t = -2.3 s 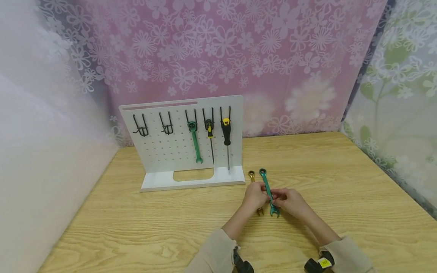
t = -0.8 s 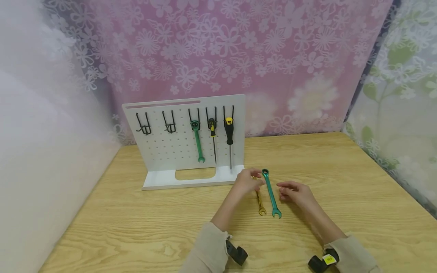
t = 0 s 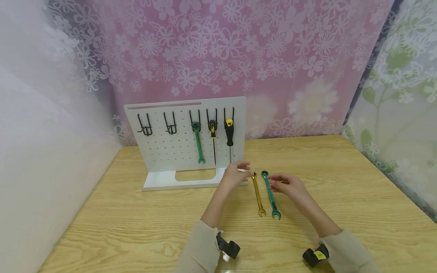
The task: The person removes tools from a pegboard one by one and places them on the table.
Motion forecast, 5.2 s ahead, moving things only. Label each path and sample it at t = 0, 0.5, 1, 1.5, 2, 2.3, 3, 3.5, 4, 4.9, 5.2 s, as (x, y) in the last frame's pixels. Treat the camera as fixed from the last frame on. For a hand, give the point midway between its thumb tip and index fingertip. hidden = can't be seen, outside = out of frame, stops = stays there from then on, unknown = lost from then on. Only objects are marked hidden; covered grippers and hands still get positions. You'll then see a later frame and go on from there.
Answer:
larger teal ratchet wrench: (199, 143) (199, 143) (199, 143) (199, 145) (201, 148) (201, 149) (202, 151) (203, 153) (202, 153) (224, 156) (237, 159)
left hand: (255, 168) (220, 148) (199, 140) (201, 140) (203, 141) (204, 141) (204, 143) (204, 144) (204, 145) (226, 147) (239, 149)
right hand: (274, 179) (245, 165) (216, 153) (208, 153) (208, 157) (209, 158) (210, 159) (211, 161) (211, 162) (232, 164) (244, 165)

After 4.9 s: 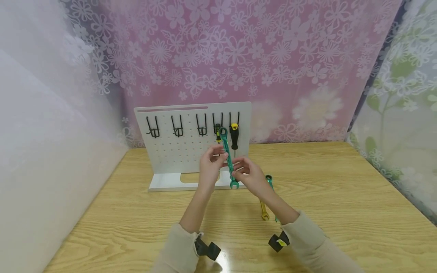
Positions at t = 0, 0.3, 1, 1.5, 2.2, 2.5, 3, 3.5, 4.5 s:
larger teal ratchet wrench: (229, 159) (242, 161) (268, 167) (280, 172) (282, 177) (282, 178) (282, 182) (283, 188) (284, 193)
left hand: (231, 150) (244, 152) (270, 160) (281, 165) (284, 169) (284, 170) (284, 174) (285, 180) (287, 190)
right hand: (236, 167) (249, 168) (274, 173) (286, 178) (289, 182) (289, 183) (289, 186) (290, 191) (292, 195)

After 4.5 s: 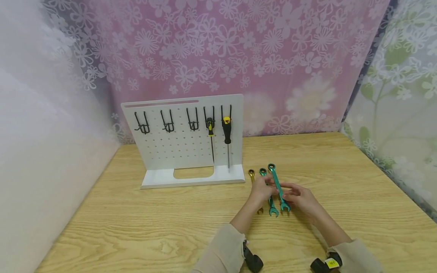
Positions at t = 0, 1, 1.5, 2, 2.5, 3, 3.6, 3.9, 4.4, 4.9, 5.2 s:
left hand: (281, 184) (285, 187) (287, 190) (288, 191) (286, 187) (280, 173) (270, 162) (247, 150) (214, 136) stops
right hand: (286, 189) (288, 191) (290, 192) (289, 193) (289, 190) (290, 181) (284, 177) (271, 169) (238, 158) (219, 154) (217, 154)

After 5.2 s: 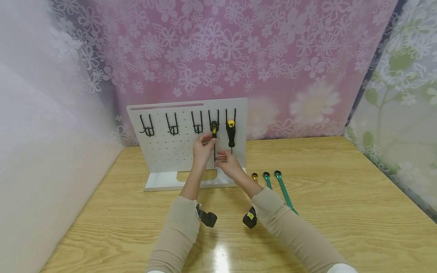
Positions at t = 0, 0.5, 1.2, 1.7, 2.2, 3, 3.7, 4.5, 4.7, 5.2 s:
slim tool with black and yellow handle: (214, 141) (215, 143) (217, 144) (217, 146) (217, 148) (217, 149) (219, 150) (254, 157) (264, 160) (286, 167)
left hand: (218, 136) (219, 136) (218, 134) (219, 135) (218, 135) (218, 135) (219, 134) (254, 143) (265, 145) (285, 151)
right hand: (221, 157) (221, 159) (223, 161) (223, 164) (224, 166) (223, 169) (225, 170) (259, 178) (269, 180) (293, 182)

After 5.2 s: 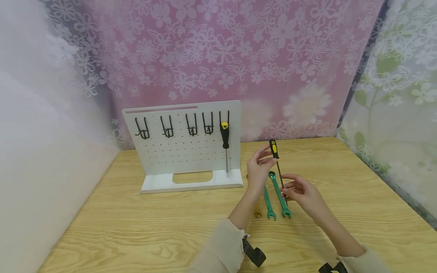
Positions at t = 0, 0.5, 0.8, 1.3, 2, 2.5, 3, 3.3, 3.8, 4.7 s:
slim tool with black and yellow handle: (278, 166) (284, 170) (285, 171) (286, 174) (291, 181) (291, 185) (291, 190) stops
left hand: (277, 151) (283, 156) (284, 157) (285, 160) (289, 168) (288, 173) (289, 178) (290, 179) (289, 181) (288, 176)
right hand: (286, 182) (292, 183) (293, 185) (295, 186) (300, 191) (301, 194) (300, 197) (301, 198) (302, 200) (303, 196)

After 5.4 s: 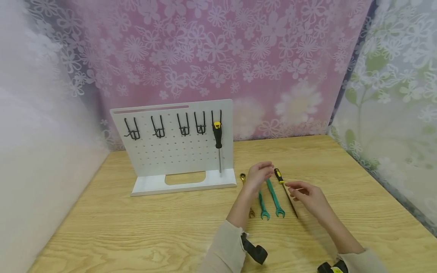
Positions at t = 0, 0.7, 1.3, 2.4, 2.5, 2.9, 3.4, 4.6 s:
large black and yellow screwdriver: (218, 146) (218, 146) (218, 146) (221, 147) (221, 147) (222, 149) (221, 151) (231, 152)
left hand: (277, 164) (246, 151) (218, 142) (223, 140) (223, 141) (224, 143) (224, 143) (233, 144)
right hand: (292, 185) (272, 172) (236, 159) (225, 164) (226, 164) (226, 167) (227, 169) (236, 172)

